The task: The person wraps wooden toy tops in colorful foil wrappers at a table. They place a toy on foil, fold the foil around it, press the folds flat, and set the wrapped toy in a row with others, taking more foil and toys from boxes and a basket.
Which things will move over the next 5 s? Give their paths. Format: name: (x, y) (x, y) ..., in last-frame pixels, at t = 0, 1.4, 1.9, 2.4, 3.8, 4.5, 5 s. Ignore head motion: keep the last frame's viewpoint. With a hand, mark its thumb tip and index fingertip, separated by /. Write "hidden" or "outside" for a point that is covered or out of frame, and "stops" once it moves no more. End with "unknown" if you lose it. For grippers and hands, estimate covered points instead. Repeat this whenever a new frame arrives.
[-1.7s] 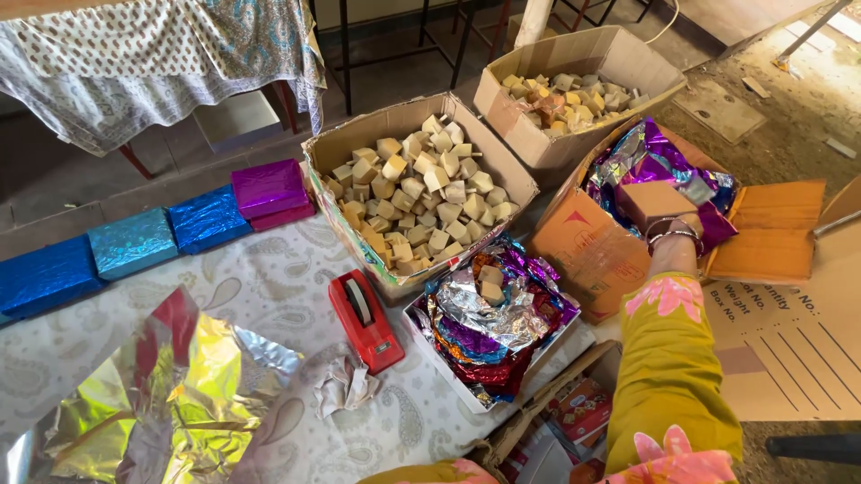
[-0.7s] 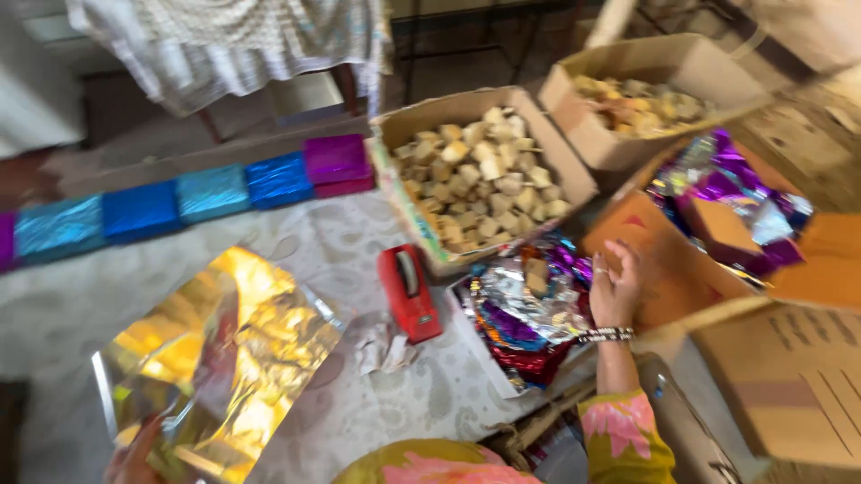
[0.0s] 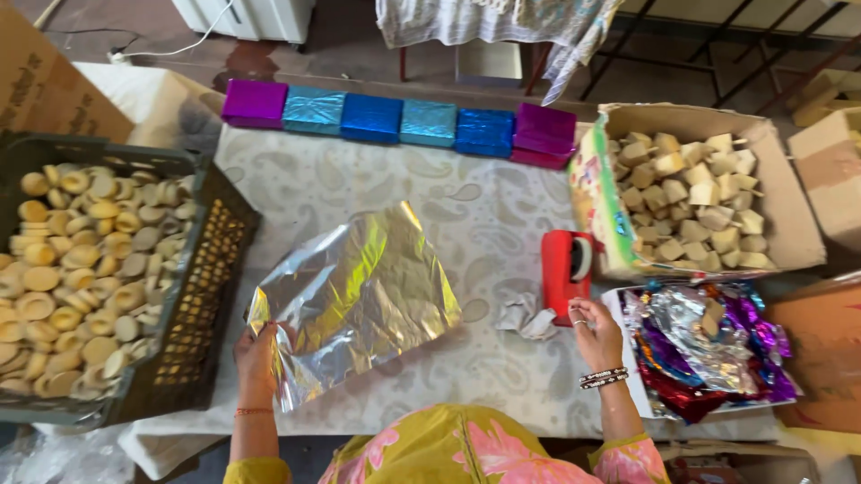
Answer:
purple and silver foil sheet: (352, 302) (342, 388) (340, 404) (362, 359) (342, 332) stops
orange printed box with white underside: hidden (387, 291) (448, 277) (472, 276) stops
left hand: (275, 325)/(276, 321) (275, 397)/(271, 395) (262, 424)/(261, 427) (292, 360)/(291, 354) (350, 371)/(342, 338) (364, 351)/(354, 325) (367, 353)/(362, 319)
right hand: (573, 310)/(574, 302) (397, 323)/(380, 281) (442, 311)/(453, 261) (451, 303)/(480, 258) (407, 353)/(405, 325) (421, 337)/(419, 316) (423, 317)/(425, 289)

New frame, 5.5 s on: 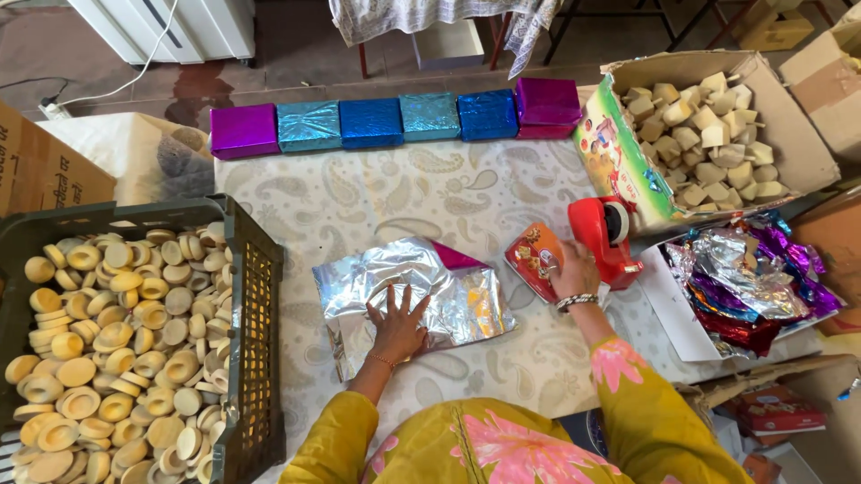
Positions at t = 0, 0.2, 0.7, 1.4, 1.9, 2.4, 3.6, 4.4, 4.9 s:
orange printed box with white underside: (541, 261) (543, 262) (542, 264) (553, 256) (462, 277) (425, 284) (425, 308) (412, 302) (411, 305)
left hand: (424, 332)/(428, 297) (425, 332)/(428, 296) (423, 330)/(427, 295) (423, 332)/(431, 292) (424, 332)/(415, 289) (422, 306)/(415, 289) (411, 305)/(410, 300) (406, 307)/(395, 296) (386, 317)/(367, 301)
right hand: (550, 260)/(559, 241) (554, 264)/(570, 245) (548, 265)/(555, 271) (567, 262)/(562, 261) (471, 278)/(484, 271) (434, 309)/(443, 278) (450, 298)/(452, 287) (436, 294)/(434, 292) (453, 293)/(456, 289)

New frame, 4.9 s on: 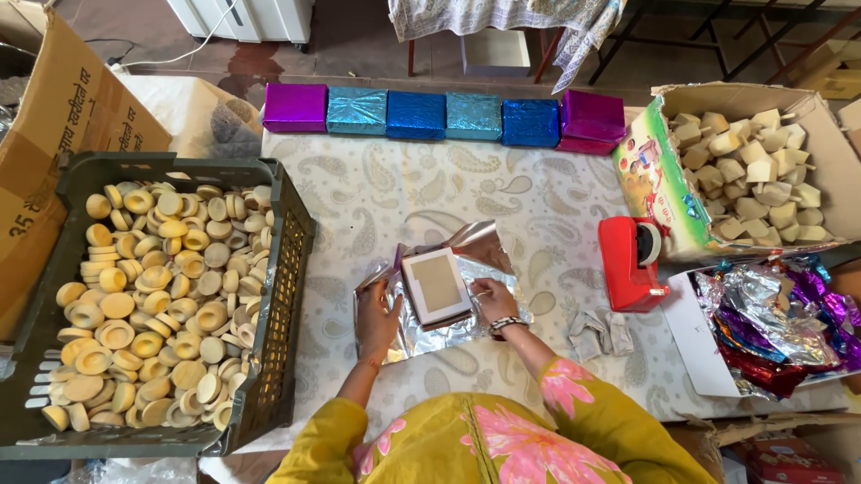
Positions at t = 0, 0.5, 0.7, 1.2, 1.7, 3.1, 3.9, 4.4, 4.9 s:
purple and silver foil sheet: (440, 289) (431, 288) (428, 288) (427, 285) (430, 281) (434, 283) (436, 287) (438, 287) (457, 295)
left hand: (404, 300)/(388, 282) (375, 316)/(333, 303) (375, 315)/(337, 304) (386, 301)/(374, 289) (410, 297)/(393, 279) (456, 282)/(433, 262) (421, 290)/(427, 267) (432, 300)/(411, 273) (440, 292)/(455, 278)
right hand: (472, 287)/(475, 285) (507, 289)/(522, 281) (502, 289)/(519, 285) (490, 282)/(495, 280) (439, 311)/(434, 302) (472, 304)/(469, 292) (470, 316)/(460, 298) (461, 315)/(459, 304) (461, 320)/(458, 313)

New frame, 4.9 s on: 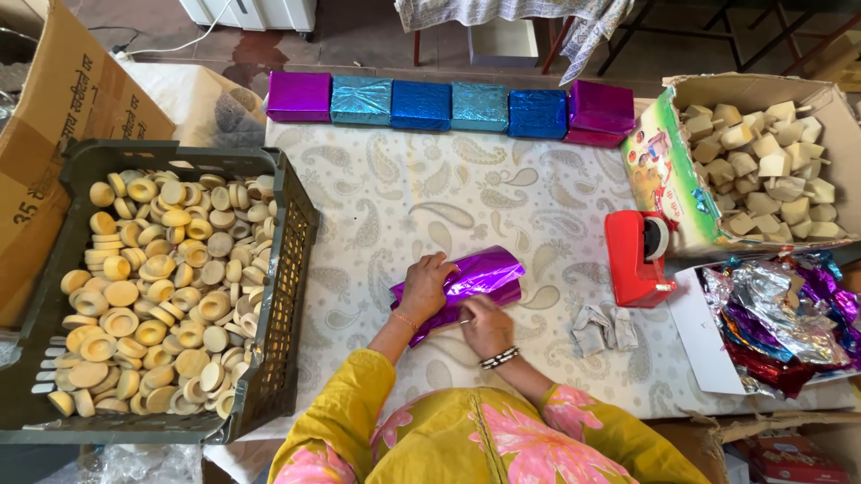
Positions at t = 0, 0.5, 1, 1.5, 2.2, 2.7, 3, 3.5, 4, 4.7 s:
left hand: (441, 284)/(455, 270) (457, 319)/(450, 291) (430, 309)/(445, 292) (434, 315)/(437, 303) (440, 312)/(448, 296) (444, 317)/(450, 298) (447, 316)/(452, 292) (444, 313)/(445, 297) (446, 313)/(446, 292) (450, 303)/(448, 282)
right hand: (461, 313)/(458, 305) (488, 314)/(467, 283) (462, 310)/(463, 291) (461, 301)/(456, 291) (456, 300)/(457, 293) (462, 299)/(457, 278) (466, 292)/(459, 283) (470, 303)/(457, 289) (467, 295)/(461, 286) (467, 292)/(463, 284)

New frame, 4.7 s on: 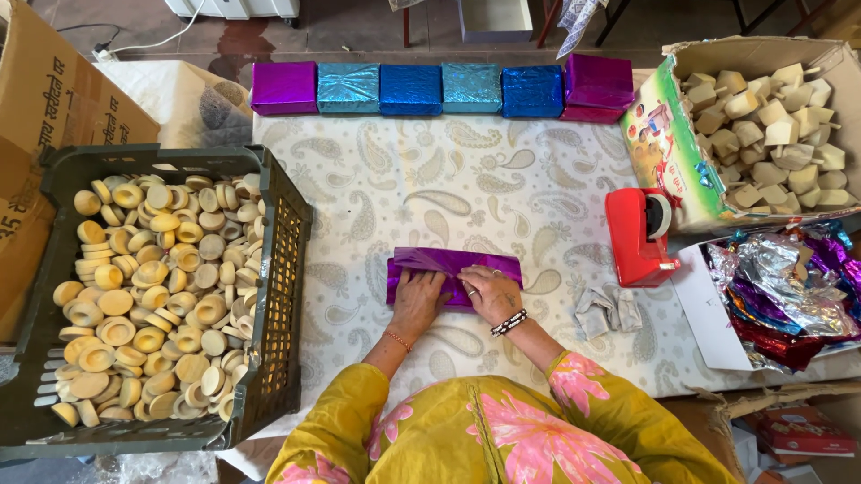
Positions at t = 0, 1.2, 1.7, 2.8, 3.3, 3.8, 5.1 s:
left hand: (449, 296)/(446, 274) (448, 263)/(448, 261) (453, 266)/(451, 252) (445, 299)/(450, 282) (449, 300)/(447, 274) (448, 301)/(448, 275) (436, 288)/(433, 260)
right hand: (465, 285)/(460, 276) (457, 319)/(447, 300) (457, 307)/(448, 289) (456, 292)/(449, 270) (462, 260)/(457, 241) (464, 248)/(462, 244) (456, 273)/(458, 268)

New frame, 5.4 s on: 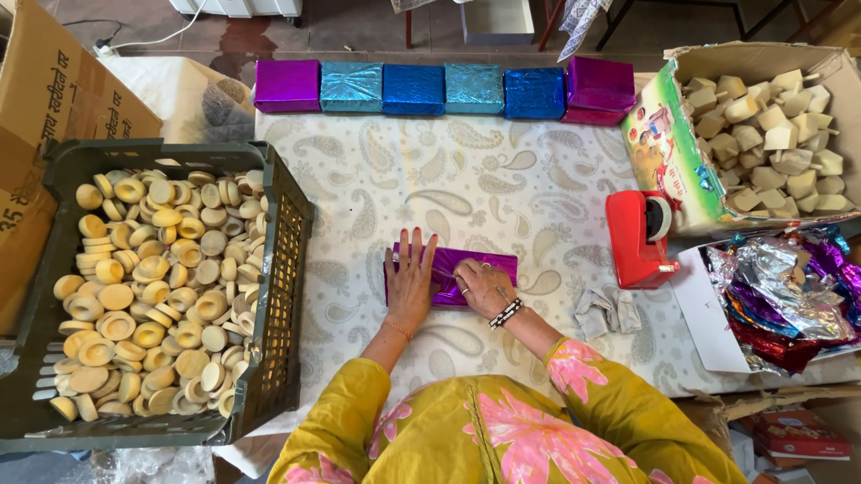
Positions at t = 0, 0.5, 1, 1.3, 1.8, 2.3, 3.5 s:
left hand: (436, 283)/(434, 236) (438, 287)/(437, 271) (434, 290)/(437, 274) (438, 290)/(436, 277) (440, 288)/(434, 276) (433, 284)/(435, 275) (242, 465)/(244, 456)
right hand: (458, 279)/(460, 274) (458, 287)/(459, 280) (463, 322)/(461, 315) (470, 317)/(467, 306) (458, 312)/(451, 297) (461, 309)/(451, 293) (467, 310)/(451, 289)

